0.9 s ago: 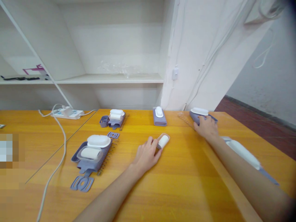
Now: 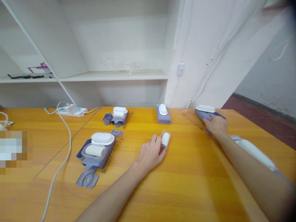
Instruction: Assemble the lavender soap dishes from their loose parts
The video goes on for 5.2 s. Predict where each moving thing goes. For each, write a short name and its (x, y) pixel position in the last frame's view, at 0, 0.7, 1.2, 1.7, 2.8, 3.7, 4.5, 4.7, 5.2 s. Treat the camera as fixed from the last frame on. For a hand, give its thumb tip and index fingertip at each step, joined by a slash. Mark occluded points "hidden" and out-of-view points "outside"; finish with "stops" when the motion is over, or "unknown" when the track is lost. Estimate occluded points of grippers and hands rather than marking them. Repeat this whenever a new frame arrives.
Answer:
lavender soap dish body: (206, 117) (202, 116) (191, 127) (185, 135) (186, 132) (179, 130) (172, 139) (171, 141) (167, 145)
white oval brush: (205, 109) (201, 107) (188, 116) (182, 125) (166, 132) (161, 128) stops
white roller: (165, 139) (165, 139) (162, 137) (160, 136) (155, 137) (157, 136) (156, 135) (155, 135) (158, 133)
clear plastic cap: (166, 135) (166, 135) (162, 133) (160, 133) (154, 134) hidden hidden hidden (158, 133)
left hand: (166, 148)/(161, 143) (166, 147)/(161, 144) (162, 145)/(158, 141) (162, 144)/(157, 139) (159, 142)/(154, 134) (158, 141)/(153, 133) (155, 140)/(153, 133) (155, 140)/(152, 133) (159, 140)/(154, 131)
right hand: (203, 118)/(207, 123) (203, 121)/(205, 128) (192, 134)/(195, 142) (185, 143)/(191, 151) (167, 134)/(169, 130) (179, 134)/(178, 128) (170, 140)/(174, 139) (174, 140)/(173, 138) (171, 139)/(172, 136)

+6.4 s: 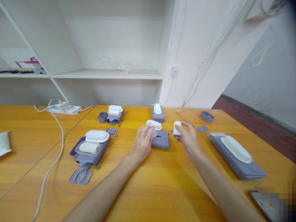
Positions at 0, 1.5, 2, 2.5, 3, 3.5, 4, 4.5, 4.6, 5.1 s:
lavender soap dish body: (160, 141) (158, 139) (157, 138) (157, 138) (156, 135) (158, 139) (160, 141) (161, 140) (160, 140) (159, 137)
white roller: (177, 129) (169, 137) (168, 138) (167, 138) (165, 133) (170, 136) (172, 138) (173, 139) (172, 138) (172, 135)
clear plastic cap: (153, 133) (153, 131) (152, 131) (152, 131) (152, 127) (157, 133) (159, 134) (181, 130) (180, 132) (174, 135)
left hand: (151, 137)/(154, 127) (162, 146)/(152, 134) (161, 145)/(151, 135) (161, 146)/(152, 133) (159, 142)/(150, 133) (160, 145)/(154, 134) (161, 148)/(155, 130) (163, 152)/(156, 130) (163, 150)/(155, 130) (161, 147)/(153, 128)
right hand: (175, 125)/(178, 122) (165, 146)/(164, 134) (164, 148)/(164, 136) (164, 147)/(164, 132) (166, 140)/(173, 143) (166, 138)/(167, 128) (162, 137)/(165, 131) (183, 124)/(182, 123) (182, 125)/(180, 125) (175, 128)/(171, 128)

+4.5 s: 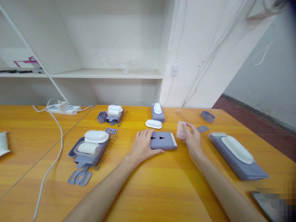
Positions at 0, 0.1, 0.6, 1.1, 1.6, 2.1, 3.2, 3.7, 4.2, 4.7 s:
clear plastic cap: (181, 130) (181, 132) (175, 135) (176, 136) (175, 136) (175, 137) (175, 142) (175, 142) (175, 146) (175, 146)
left hand: (164, 152)/(156, 131) (163, 150)/(155, 130) (162, 148)/(153, 128) (162, 149)/(154, 129) (162, 150)/(154, 129) (162, 150)/(155, 130) (154, 137)/(151, 136) (150, 135)/(148, 141) (160, 143)/(155, 136) (165, 150)/(157, 136)
right hand: (184, 124)/(183, 123) (182, 125)/(180, 125) (175, 129)/(171, 128) (176, 129)/(172, 128) (168, 135)/(169, 130) (166, 137)/(168, 131) (176, 129)/(174, 136) (175, 130)/(174, 136) (164, 126)/(163, 122) (155, 130)/(157, 125)

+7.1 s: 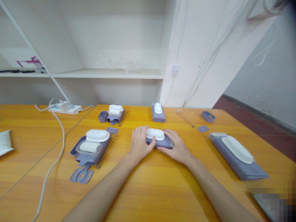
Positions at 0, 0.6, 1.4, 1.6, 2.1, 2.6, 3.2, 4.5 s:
left hand: (153, 138)/(150, 129) (159, 142)/(149, 127) (160, 141)/(149, 129) (159, 142)/(148, 131) (158, 142)/(150, 132) (148, 130)/(146, 134) (141, 127)/(137, 135) (141, 127)/(137, 135)
right hand: (160, 147)/(161, 132) (160, 146)/(162, 133) (160, 145)/(163, 129) (160, 145)/(164, 128) (160, 144)/(165, 128) (171, 135)/(168, 130) (179, 130)/(183, 140) (188, 129)/(186, 128)

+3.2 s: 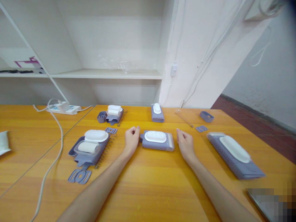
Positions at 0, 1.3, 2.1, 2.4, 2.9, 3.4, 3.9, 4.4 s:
lavender soap dish body: (156, 142) (156, 142) (156, 142) (156, 142) (156, 142) (154, 138) (151, 133) (146, 131)
white oval brush: (155, 136) (155, 136) (155, 136) (155, 136) (155, 136) (154, 132) (150, 128) (147, 127)
white roller: (170, 141) (170, 141) (170, 141) (170, 141) (170, 141) (166, 136) (160, 131) (160, 129)
clear plastic cap: (172, 142) (172, 142) (172, 142) (172, 142) (171, 142) (168, 136) (162, 132) (161, 129)
metal coil spring: (184, 118) (182, 118) (191, 122) (196, 120) (188, 123) (180, 124) (174, 120) (172, 128)
lavender slotted plate: (201, 129) (201, 129) (201, 129) hidden hidden hidden (167, 127) (158, 136)
left hand: (140, 127)/(135, 136) (139, 127)/(136, 135) (140, 127)/(136, 136) (140, 127)/(136, 136) (155, 139)/(147, 132) (158, 142)/(149, 129) (155, 139)/(151, 128) (154, 142)/(157, 138)
right hand: (178, 130)/(181, 139) (186, 129)/(185, 128) (186, 124)/(187, 120) (193, 126)/(197, 121) (191, 130)/(192, 126) (186, 131)/(186, 129) (171, 126)/(171, 122) (164, 128)/(161, 129)

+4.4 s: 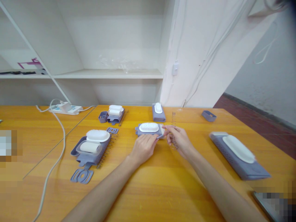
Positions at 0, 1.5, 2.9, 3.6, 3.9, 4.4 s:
metal coil spring: (174, 128) (180, 132) (169, 137) (167, 136) (166, 138) (165, 142)
left hand: (156, 142)/(159, 138) (156, 138)/(154, 130) (156, 137)/(158, 133) stops
right hand: (166, 128)/(163, 129) (161, 136)/(163, 132) (158, 141)/(158, 134) (158, 143)/(157, 137) (157, 143)/(156, 136) (156, 144)/(157, 140)

